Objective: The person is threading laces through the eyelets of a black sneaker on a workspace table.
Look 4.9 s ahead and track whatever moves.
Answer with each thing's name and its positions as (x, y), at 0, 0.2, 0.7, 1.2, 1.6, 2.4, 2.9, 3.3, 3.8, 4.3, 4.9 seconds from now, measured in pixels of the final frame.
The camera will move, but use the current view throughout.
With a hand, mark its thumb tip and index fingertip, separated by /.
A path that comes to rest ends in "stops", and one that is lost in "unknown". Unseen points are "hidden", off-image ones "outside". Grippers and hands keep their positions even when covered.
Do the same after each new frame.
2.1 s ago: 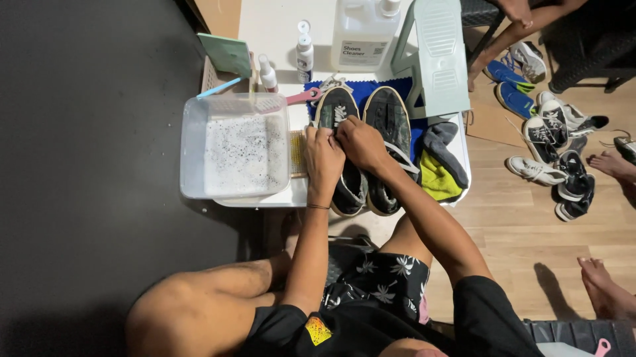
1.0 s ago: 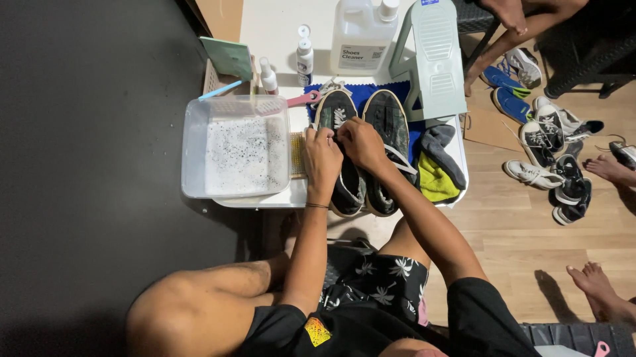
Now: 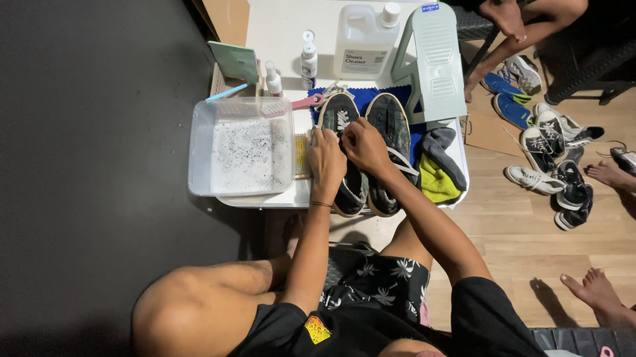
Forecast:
white shoelace: (343, 123) (343, 123) (343, 122) (342, 125) (340, 124) (324, 179) (320, 174) (324, 174) (318, 165) (321, 155) (347, 167)
left hand: (334, 137)/(332, 142) (335, 138)/(332, 142) (332, 140)/(333, 143) (331, 141)/(332, 141) (321, 130)/(329, 132) (269, 281)/(239, 255) (262, 279)/(245, 253) (229, 255)/(226, 239) (254, 315)/(263, 286) (257, 320)/(280, 293) (296, 250)/(309, 225)
right hand: (345, 137)/(346, 136) (344, 138)/(344, 137) (344, 138)/(343, 136) (341, 142)/(337, 134) (339, 147)/(346, 141) (340, 144)/(339, 121) (327, 149)/(328, 146) (328, 151)/(330, 145) (328, 146)/(325, 138) (327, 149)/(312, 133) (390, 233)/(374, 217)

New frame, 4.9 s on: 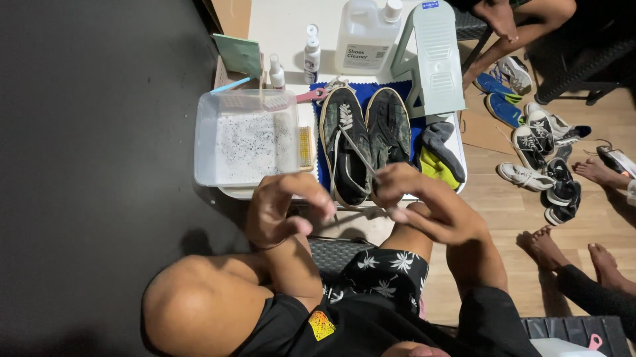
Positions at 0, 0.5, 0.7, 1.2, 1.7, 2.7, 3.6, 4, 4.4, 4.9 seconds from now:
white shoelace: (356, 151) (386, 167) (391, 169) (379, 168) (341, 124) (347, 120) stops
left hand: (309, 228)/(321, 205) (340, 183)/(343, 160) (340, 173)/(342, 152) (442, 246)/(442, 227) (362, 156)/(378, 140) (358, 122)/(360, 118) (349, 123)/(351, 121) (351, 127)/(351, 130) stops
right hand: (397, 214)/(382, 199) (486, 271)/(482, 268) (501, 304)/(508, 292) (559, 342)/(531, 321) (391, 133)/(375, 116) (360, 135)/(364, 139) (361, 132)/(361, 131) stops

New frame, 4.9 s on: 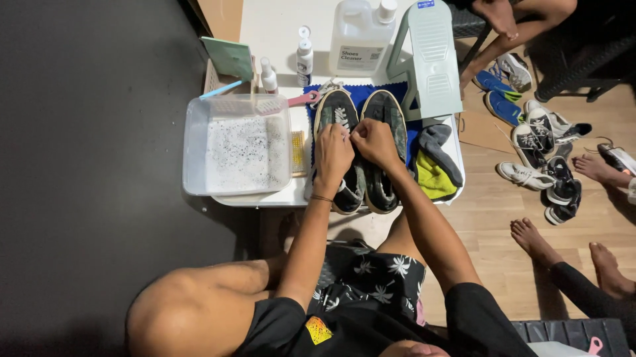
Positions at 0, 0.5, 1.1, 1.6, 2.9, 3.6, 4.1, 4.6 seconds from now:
white shoelace: (343, 120) (341, 121) (343, 120) (342, 121) (370, 130) (385, 128) (429, 158) (433, 160)
left hand: (344, 135)/(344, 139) (345, 135)/(345, 137) (345, 135)/(342, 143) (343, 135)/(344, 137) (356, 139)/(349, 128) (356, 153)/(348, 128) (356, 153)/(347, 125) (344, 148)/(333, 132)
right hand: (355, 134)/(353, 132) (355, 133)/(355, 133) (355, 138)/(355, 136) (356, 134)/(354, 134) (451, 110)/(450, 109) (456, 124)/(454, 126) (560, 205)/(558, 206) (585, 206)/(588, 217)

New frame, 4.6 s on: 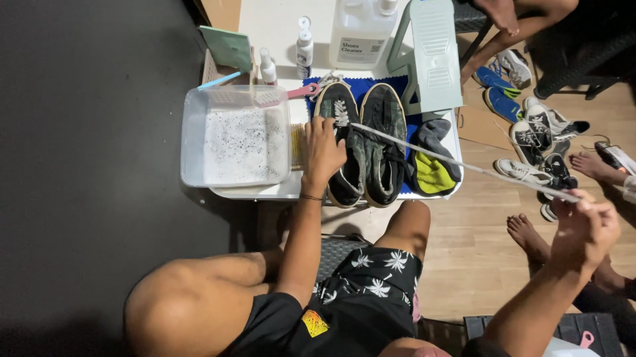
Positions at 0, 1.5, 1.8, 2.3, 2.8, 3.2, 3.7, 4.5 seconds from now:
white shoelace: (432, 154) (346, 119) (345, 119) stops
left hand: (343, 140)/(333, 125) (339, 140)/(344, 136) (343, 132)/(333, 133) (342, 131)/(333, 134) (335, 132)/(330, 136) (331, 131)/(333, 135) (328, 131)/(331, 137) (323, 131)/(327, 132)
right hand: (582, 201)/(585, 212) (358, 120)/(362, 109) (359, 120)/(362, 112) (361, 116)/(355, 109) (354, 119)/(351, 118) (348, 128)/(346, 124) (345, 134)/(344, 127) (342, 127)/(340, 123)

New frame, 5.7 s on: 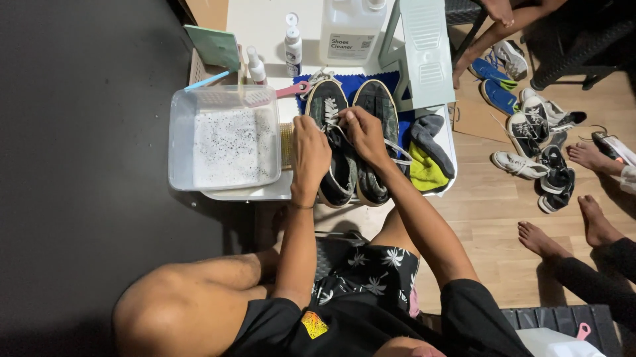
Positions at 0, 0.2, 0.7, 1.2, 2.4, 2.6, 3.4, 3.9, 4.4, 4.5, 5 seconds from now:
white shoelace: (332, 119) (332, 119) (332, 118) (324, 117) (272, 187) (296, 204) (311, 167) (315, 151) stops
left hand: (313, 130)/(316, 131) (317, 126)/(314, 128) (321, 132)/(318, 139) (317, 128)/(314, 135) (143, 312)/(157, 321) (171, 337)/(218, 342) outside/(269, 340) (247, 274)/(273, 243) (267, 193)/(277, 173) (264, 181)/(273, 163) (299, 159)/(289, 119)
right hand: (351, 113)/(338, 114) (348, 114)/(337, 116) (343, 117)/(334, 119) (331, 130)/(326, 122) (325, 139)/(323, 126) (323, 142)/(320, 128) (320, 156)/(313, 153) (320, 174)/(314, 174) (320, 187)/(306, 184) (314, 183)/(304, 178) (332, 199)/(333, 171)

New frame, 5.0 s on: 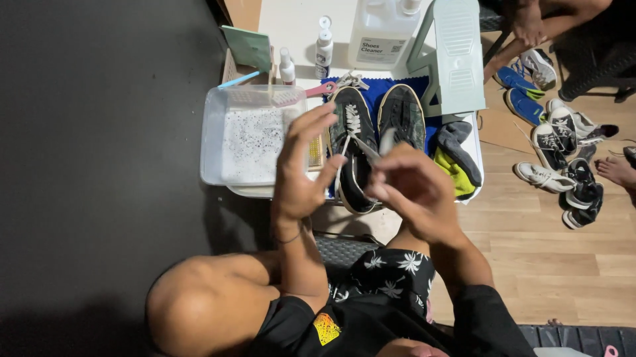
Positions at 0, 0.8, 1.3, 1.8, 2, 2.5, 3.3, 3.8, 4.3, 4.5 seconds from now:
white shoelace: (358, 142) (341, 153) (339, 143) (356, 134) (356, 123) (356, 121) (357, 125) (356, 124) (360, 122) (361, 123)
left hand: (342, 152)/(336, 112) (330, 209)/(344, 190) (308, 164)/(317, 156) (374, 127)/(379, 125) (368, 125)/(369, 126) (358, 125)/(361, 122) (358, 132)/(358, 133) (357, 129)/(357, 131) (365, 130)/(365, 132) (366, 129)/(366, 133)
right hand: (369, 194)/(372, 166) (437, 139)/(441, 124) (359, 143)/(363, 139) (371, 141)/(367, 135) (369, 137)/(370, 139) (371, 133)/(372, 137) (372, 139)/(374, 138) (374, 137)/(371, 137) (377, 135)/(377, 140) (376, 136)/(377, 141)

